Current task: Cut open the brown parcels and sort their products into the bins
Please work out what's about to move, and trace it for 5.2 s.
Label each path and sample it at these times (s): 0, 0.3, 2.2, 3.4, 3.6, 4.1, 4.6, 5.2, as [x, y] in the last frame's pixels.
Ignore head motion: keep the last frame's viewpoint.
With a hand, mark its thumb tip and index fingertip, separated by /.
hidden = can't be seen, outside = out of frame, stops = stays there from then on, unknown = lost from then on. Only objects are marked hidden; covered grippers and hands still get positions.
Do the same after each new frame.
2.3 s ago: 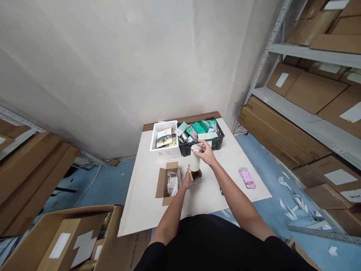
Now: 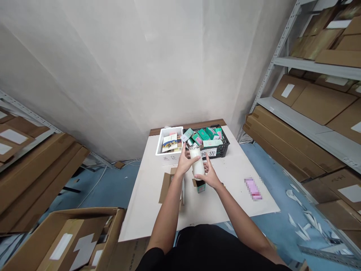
white cylindrical cup: [197, 162] [197, 162] [199, 182] hidden hidden hidden hidden hidden
green and white product box: [200, 185] [200, 185] [200, 186] [199, 185] [199, 185] [200, 167] [198, 138] [198, 138]
right hand: [195, 175]/[207, 153] [196, 174]/[208, 154] [203, 182]/[203, 181] [204, 185]/[202, 182] [203, 186]/[202, 182] [201, 166]/[202, 162] [204, 131]/[207, 125] [187, 168]/[185, 162]

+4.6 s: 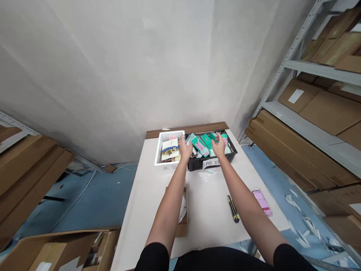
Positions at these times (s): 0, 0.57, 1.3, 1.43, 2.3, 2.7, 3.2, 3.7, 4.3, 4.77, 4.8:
open brown carton with packing paper: [182, 207] [180, 210] [187, 203] [193, 202] [187, 206] [194, 196] [288, 225] outside hidden hidden hidden
left hand: [192, 141]/[185, 133] [177, 191]/[178, 184] [177, 219]/[178, 213] [172, 206]/[174, 200] [179, 213]/[186, 207] [184, 219]/[188, 215] [265, 243]/[270, 243] outside [312, 252]/[323, 241] [200, 242]/[200, 222] [191, 245]/[191, 225]
right hand: [212, 140]/[216, 132] [194, 182]/[191, 176] [191, 226]/[191, 225] [194, 225]/[194, 225] unknown

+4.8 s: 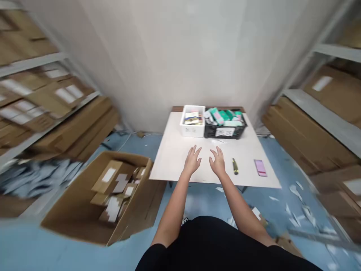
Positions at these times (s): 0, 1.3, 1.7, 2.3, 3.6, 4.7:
small taped brown parcel with white label: hidden [130, 171] [146, 174] [139, 178] [170, 144] [198, 152]
left hand: [200, 159]/[201, 148] [122, 178]/[119, 174] [144, 179]/[143, 174] [135, 187]/[133, 184] [160, 153]/[162, 146] unknown
right hand: [211, 158]/[210, 151] [130, 168]/[127, 165] [147, 170]/[150, 168] [143, 179]/[143, 172] [176, 152]/[176, 143] [208, 155]/[210, 154]

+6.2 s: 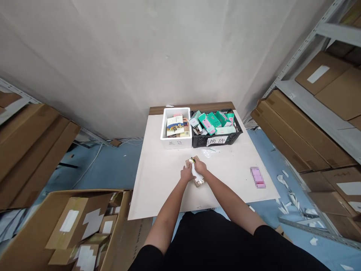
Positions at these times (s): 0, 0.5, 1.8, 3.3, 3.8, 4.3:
yellow and black utility knife: [193, 160] [193, 163] [210, 169] hidden [207, 175] [207, 168]
left hand: [196, 178]/[192, 162] [197, 178]/[192, 162] [195, 176]/[191, 168] [189, 168]/[187, 161] [192, 178]/[196, 167] [193, 177]/[194, 169]
right hand: [195, 163]/[194, 159] [194, 166]/[195, 160] [207, 169]/[212, 165] unknown

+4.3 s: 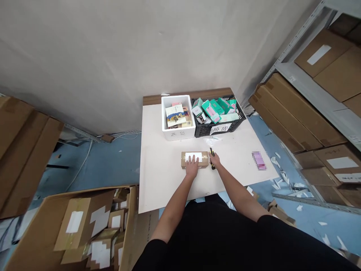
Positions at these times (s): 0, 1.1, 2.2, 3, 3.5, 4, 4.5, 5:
yellow and black utility knife: [212, 157] [210, 160] [201, 164] [193, 151] [195, 154] [209, 171] [222, 171] [215, 166]
left hand: [199, 166]/[199, 158] [191, 159]/[188, 152] [182, 163]/[176, 159] [199, 167]/[191, 153] [198, 167]/[192, 154] [197, 168]/[191, 154] [197, 161]/[192, 155] [199, 161]/[196, 152]
right hand: [208, 153]/[209, 157] [202, 159]/[207, 161] [199, 158]/[199, 162] [194, 153]/[191, 147] [196, 160]/[193, 151] [213, 179]/[207, 171] [221, 169]/[223, 166] [213, 158]/[213, 164]

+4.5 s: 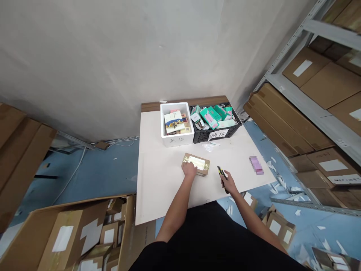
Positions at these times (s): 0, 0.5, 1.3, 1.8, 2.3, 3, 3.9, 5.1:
yellow and black utility knife: [223, 177] [216, 171] [223, 171] [205, 157] [208, 163] [212, 170] [220, 177] [230, 165]
left hand: [198, 167]/[192, 161] [199, 167]/[196, 158] [198, 165]/[195, 158] [189, 175]/[188, 171] [189, 175]/[193, 160] [192, 175]/[191, 167] [192, 173]/[191, 165] [194, 170]/[188, 171]
right hand: [222, 174]/[223, 171] [213, 164]/[213, 170] [216, 166]/[218, 172] [200, 157]/[204, 159] unknown

